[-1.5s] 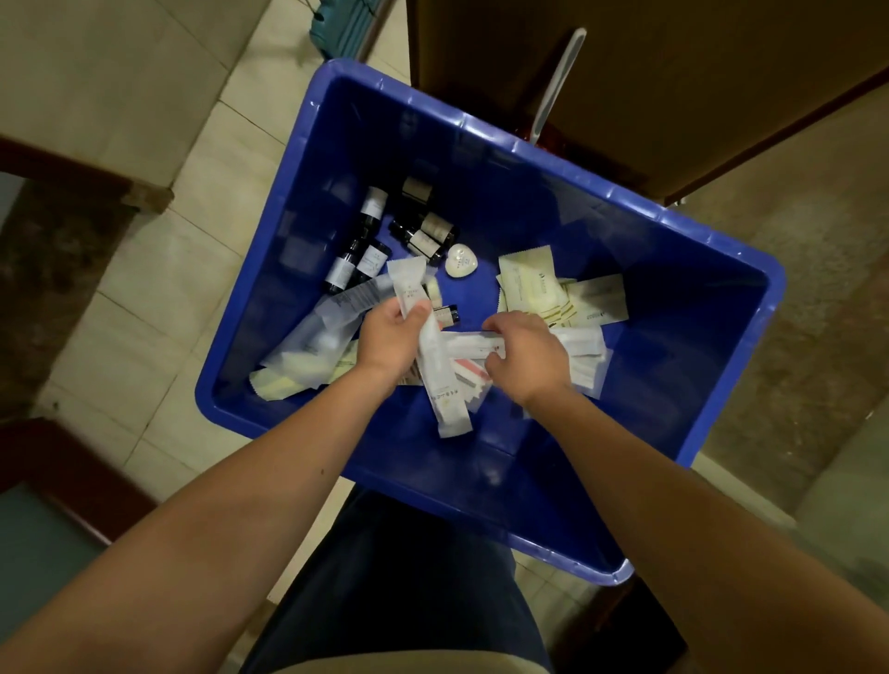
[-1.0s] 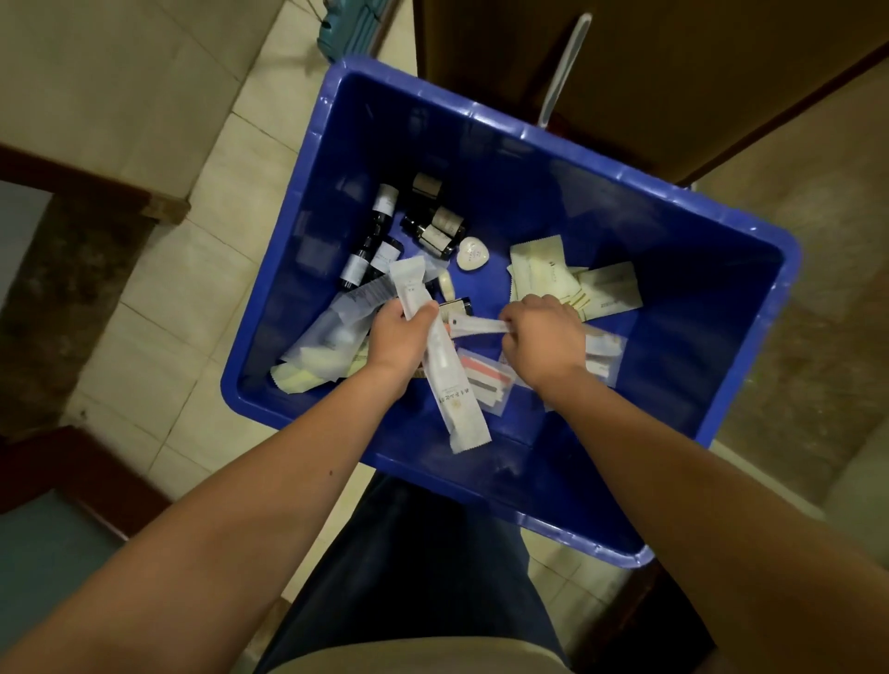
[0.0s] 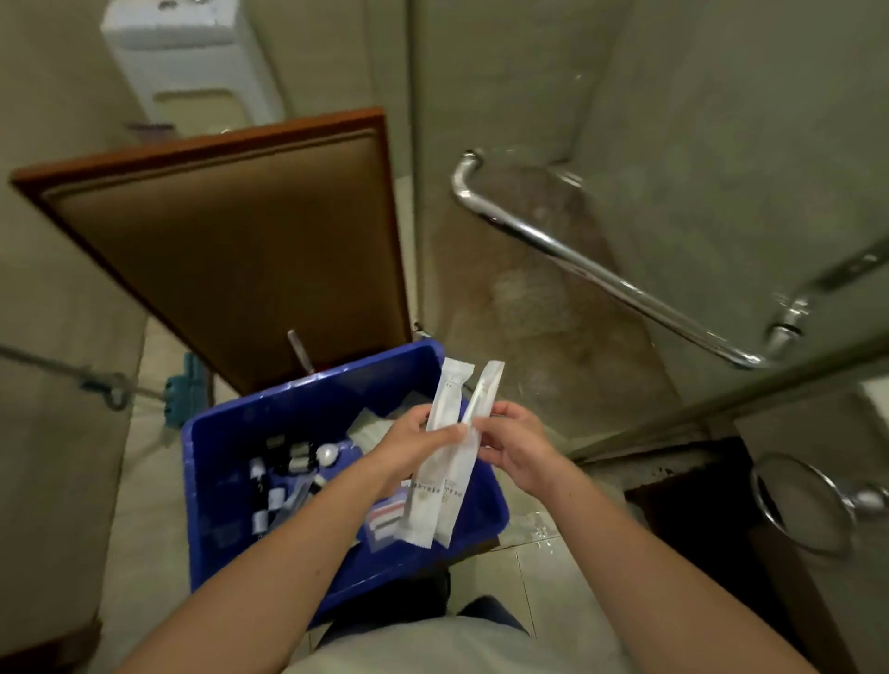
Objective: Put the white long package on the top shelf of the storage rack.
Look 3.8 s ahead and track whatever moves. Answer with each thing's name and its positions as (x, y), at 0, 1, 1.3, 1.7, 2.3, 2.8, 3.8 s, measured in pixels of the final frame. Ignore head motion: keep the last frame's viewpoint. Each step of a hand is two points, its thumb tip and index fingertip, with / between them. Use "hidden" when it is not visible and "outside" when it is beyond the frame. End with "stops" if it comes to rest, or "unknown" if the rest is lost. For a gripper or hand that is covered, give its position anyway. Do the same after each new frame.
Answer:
long white package: (435, 453) outside outside outside hidden hidden hidden
long white package: (468, 452) outside outside outside hidden hidden hidden
left hand: (467, 427)/(456, 410) outside outside outside unknown
right hand: (473, 424)/(472, 414) outside outside outside outside unknown

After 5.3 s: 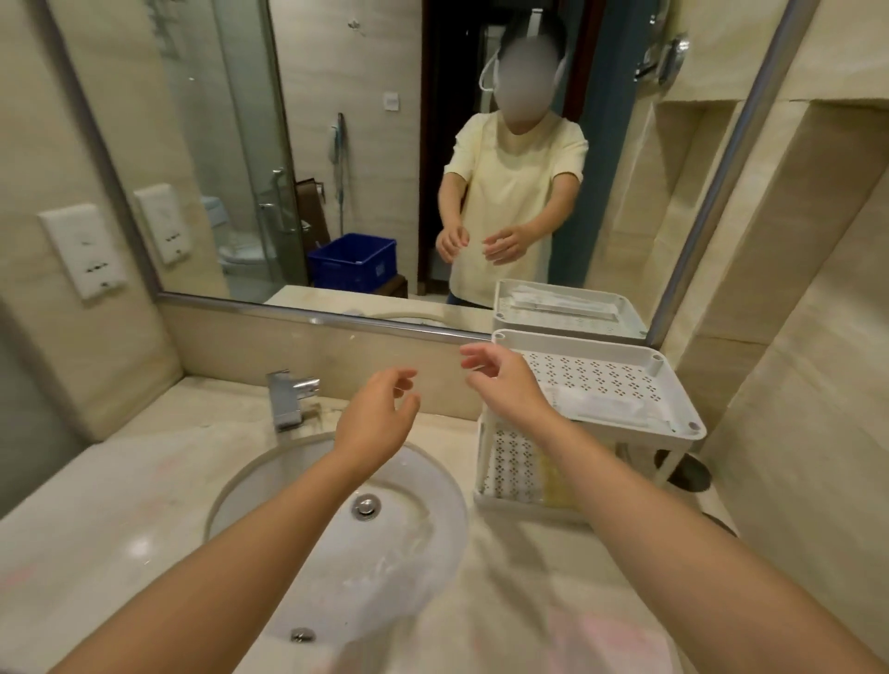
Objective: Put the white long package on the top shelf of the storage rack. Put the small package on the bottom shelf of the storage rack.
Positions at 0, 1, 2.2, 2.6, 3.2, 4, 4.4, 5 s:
left hand: (415, 389)/(416, 369) outside unknown
right hand: (470, 375)/(457, 351) outside unknown

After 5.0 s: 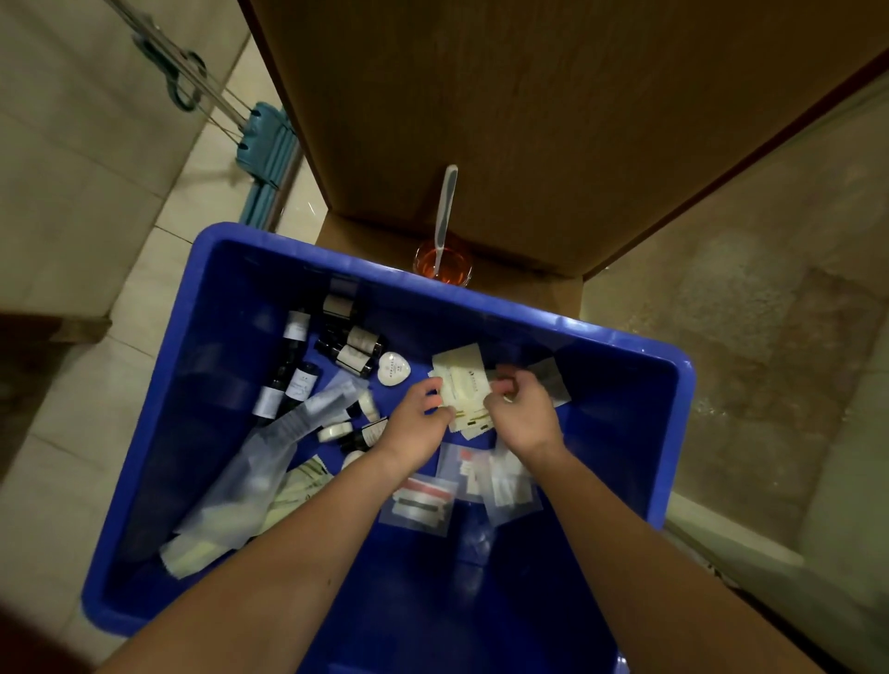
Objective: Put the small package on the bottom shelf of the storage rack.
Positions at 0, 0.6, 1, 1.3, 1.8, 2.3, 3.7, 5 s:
pair of small cream sachets: (463, 384) (440, 423) (441, 453) (431, 539) outside outside hidden outside
left hand: (450, 405)/(441, 378) (426, 424)/(429, 407) (434, 470)/(424, 434) (399, 569)/(401, 504) outside outside unknown
right hand: (491, 394)/(491, 374) (476, 415)/(478, 385) (450, 491)/(483, 433) (450, 617)/(510, 539) outside unknown

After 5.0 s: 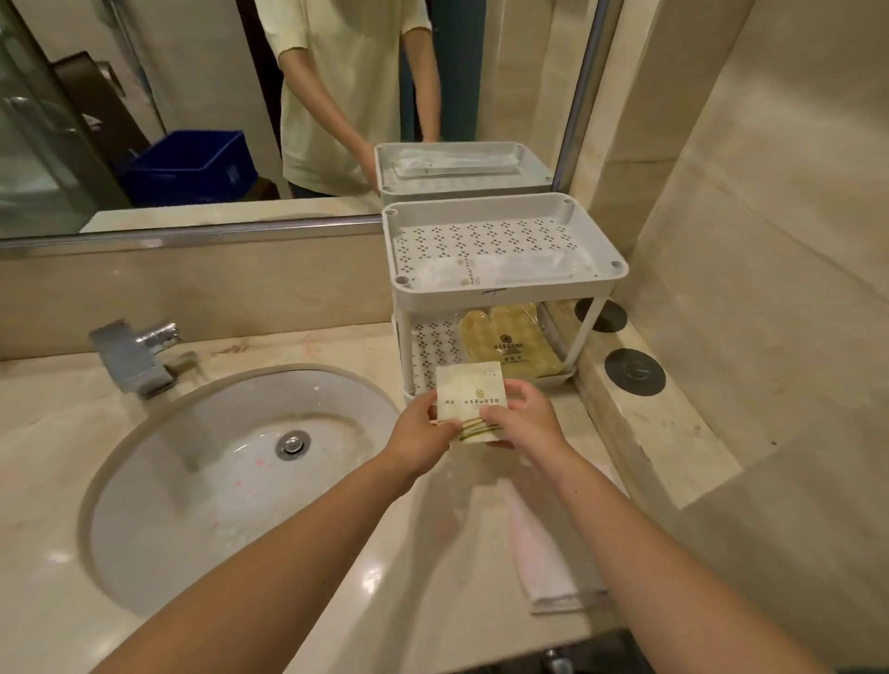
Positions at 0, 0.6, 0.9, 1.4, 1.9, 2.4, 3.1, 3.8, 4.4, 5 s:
pair of small cream sachets: (471, 400) (470, 346) (452, 328) (435, 331) (431, 329) (432, 337) (429, 344) (429, 344) (429, 344) hidden
left hand: (456, 425)/(454, 395) (464, 378)/(446, 342) (452, 362)/(429, 325) (433, 344)/(415, 326) (427, 335)/(409, 326) (435, 347)/(416, 332) (426, 433)/(414, 407) (78, 665)/(78, 616) outside outside
right hand: (481, 413)/(495, 384) (477, 352)/(493, 329) (457, 337)/(473, 311) (441, 338)/(452, 318) (432, 339)/(445, 322) (451, 338)/(448, 321) (475, 402)/(481, 376) (164, 615)/(183, 552) outside outside

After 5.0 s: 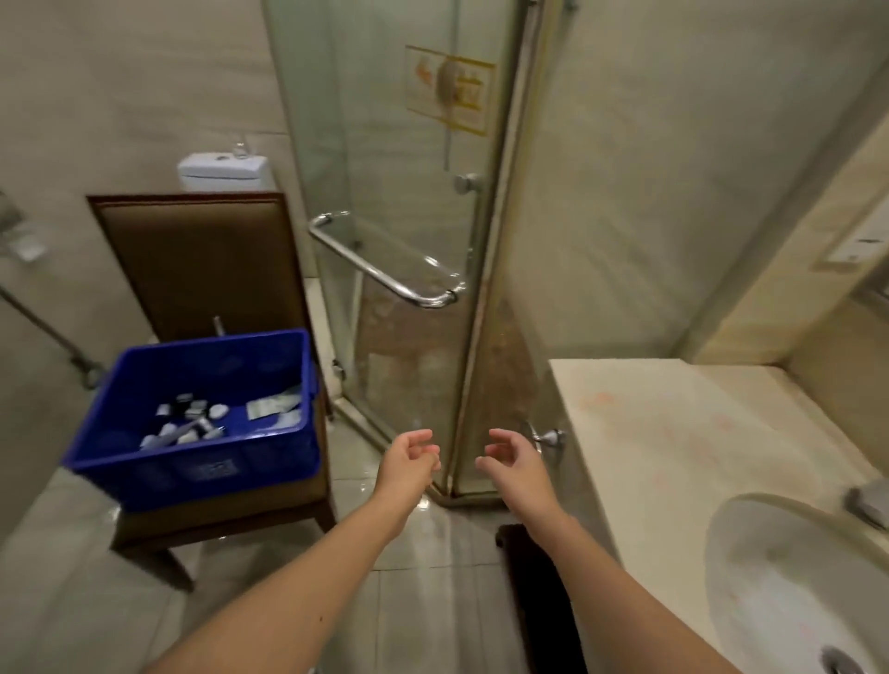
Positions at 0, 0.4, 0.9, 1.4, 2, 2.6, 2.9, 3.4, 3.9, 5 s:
pair of small cream sachets: (272, 404) (272, 404) (272, 404) (272, 404) (272, 404) (276, 400) (279, 406) (281, 405) (257, 387) (171, 335)
left hand: (430, 453)/(430, 434) (299, 418)/(299, 405) (163, 390)/(165, 379) (174, 372)/(177, 363) (237, 381)/(236, 374) (262, 399)/(262, 381) (269, 402)/(265, 387) (270, 399)/(266, 392) (246, 385)/(238, 388) (144, 330)/(147, 325)
right hand: (475, 461)/(485, 435) (341, 421)/(353, 396) (202, 382)/(220, 361) (214, 367)/(225, 350) (260, 377)/(269, 368) (276, 397)/(282, 385) (280, 404)/(284, 389) (288, 396)/(289, 386) (270, 368)/(269, 362) (169, 329)/(188, 328)

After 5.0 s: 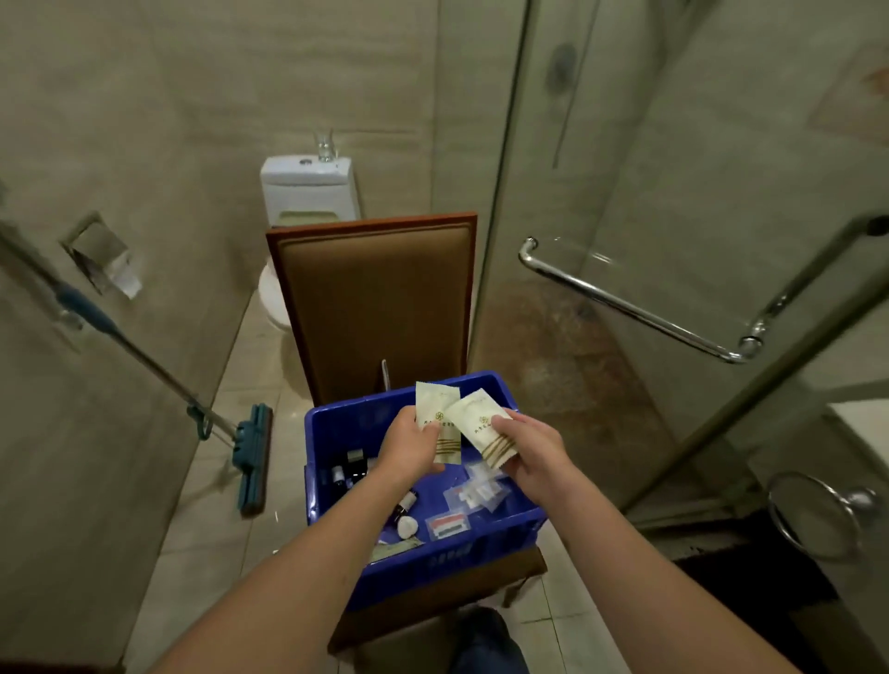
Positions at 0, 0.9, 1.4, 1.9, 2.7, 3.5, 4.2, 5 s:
pair of small cream sachets: (463, 422) (862, 563) outside outside outside outside outside outside
left hand: (432, 419)/(430, 411) (873, 578)/(842, 546) outside outside outside outside outside outside
right hand: (488, 424)/(491, 415) outside outside outside outside outside outside outside

